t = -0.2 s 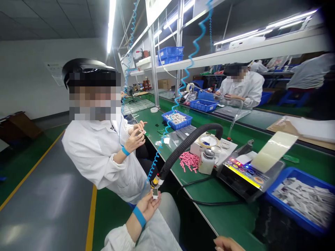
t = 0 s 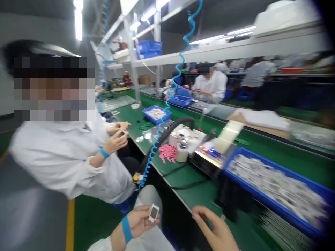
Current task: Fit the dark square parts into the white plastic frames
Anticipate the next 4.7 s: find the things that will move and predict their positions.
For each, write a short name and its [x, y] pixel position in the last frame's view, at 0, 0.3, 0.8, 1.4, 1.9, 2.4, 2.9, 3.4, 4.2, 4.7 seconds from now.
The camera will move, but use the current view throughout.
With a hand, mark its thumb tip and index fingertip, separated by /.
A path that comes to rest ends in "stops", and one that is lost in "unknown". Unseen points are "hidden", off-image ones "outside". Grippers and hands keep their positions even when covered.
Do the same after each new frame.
white plastic frame with dark screen and white backing: [154, 213] [163, 211] [167, 211] [196, 207] [200, 210] [200, 211] [187, 198] outside outside hidden
left hand: [152, 207]/[154, 208] [162, 210]/[164, 209] [166, 208]/[169, 204] [193, 206]/[199, 203] [197, 207]/[200, 199] [198, 209]/[199, 198] [189, 204]/[195, 200] outside/[238, 248] [226, 239]/[234, 244] [215, 232]/outside
right hand: [194, 211]/[194, 214] [213, 183]/[212, 183] [210, 168]/[206, 168] [197, 222]/[200, 232] [206, 208]/[209, 219] [206, 205]/[209, 216] [184, 239]/[188, 200] outside outside outside

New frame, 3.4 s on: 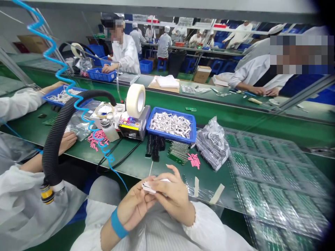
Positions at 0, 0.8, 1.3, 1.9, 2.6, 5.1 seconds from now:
green circuit board: hidden [176, 162] [134, 195] [130, 192] [144, 194] hidden
left hand: [145, 188]/[152, 177] [142, 179]/[149, 177] [128, 184]/[139, 191] [124, 182]/[131, 192] [134, 189]/[149, 187] unknown
right hand: [152, 189]/[146, 189] [186, 161]/[187, 162] [152, 187]/[145, 190] [148, 189]/[140, 188] [159, 186]/[150, 187] [195, 117]/[196, 114]

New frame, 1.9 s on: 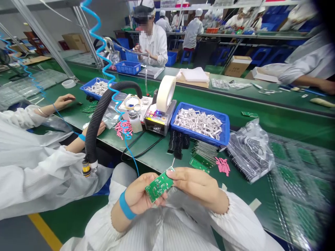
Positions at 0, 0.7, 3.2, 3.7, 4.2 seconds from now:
green circuit board: [160, 186] [174, 191] hidden hidden hidden
left hand: [153, 175]/[160, 186] [164, 184]/[177, 185] unknown
right hand: [178, 187]/[171, 184] [190, 187]/[181, 186] [230, 117]/[231, 113] [219, 123]/[222, 121] [216, 136]/[211, 138]

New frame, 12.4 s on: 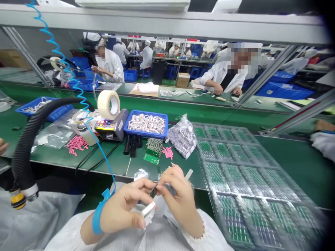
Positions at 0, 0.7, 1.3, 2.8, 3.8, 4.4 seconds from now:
white plastic frame: [149, 212] [131, 174] [124, 172] [114, 151] [121, 150] [118, 162]
dark square glass screen: [155, 190] [138, 165] [130, 163] [132, 144] [121, 150] [117, 162]
left hand: [146, 225]/[159, 207] [128, 179]/[139, 174] [120, 176]/[131, 172] [112, 152]/[119, 147] [123, 153]/[118, 152] [114, 159]/[122, 158]
right hand: [159, 180]/[160, 186] [143, 161]/[143, 167] [134, 160]/[135, 165] [131, 147]/[133, 141] [120, 154]/[124, 147] [167, 149]/[166, 149]

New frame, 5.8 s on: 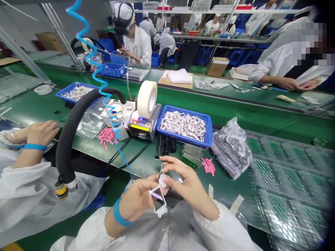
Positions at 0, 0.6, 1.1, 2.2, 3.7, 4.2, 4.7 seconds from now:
white plastic frame: [158, 200] [144, 181] [139, 200] [159, 202] [164, 187] [165, 189] [169, 191]
dark square glass screen: [158, 199] [143, 180] [139, 200] hidden hidden hidden hidden
white square backing plate: [163, 181] [148, 168] [155, 189] [161, 198] [164, 187] [165, 189] [169, 192]
small pink rubber strip: hidden hidden hidden hidden [214, 168] [215, 172] [167, 181]
left hand: [155, 201]/[166, 193] [139, 181]/[152, 170] [129, 199]/[156, 188] [156, 186]/[168, 196] [157, 179]/[170, 179] [160, 186]/[172, 179] [164, 187]/[175, 180]
right hand: [163, 176]/[160, 174] [166, 176]/[165, 182] [159, 192]/[148, 180] [169, 208]/[157, 204] [217, 169]/[216, 172] [217, 170]/[216, 172] [187, 199]/[181, 204]

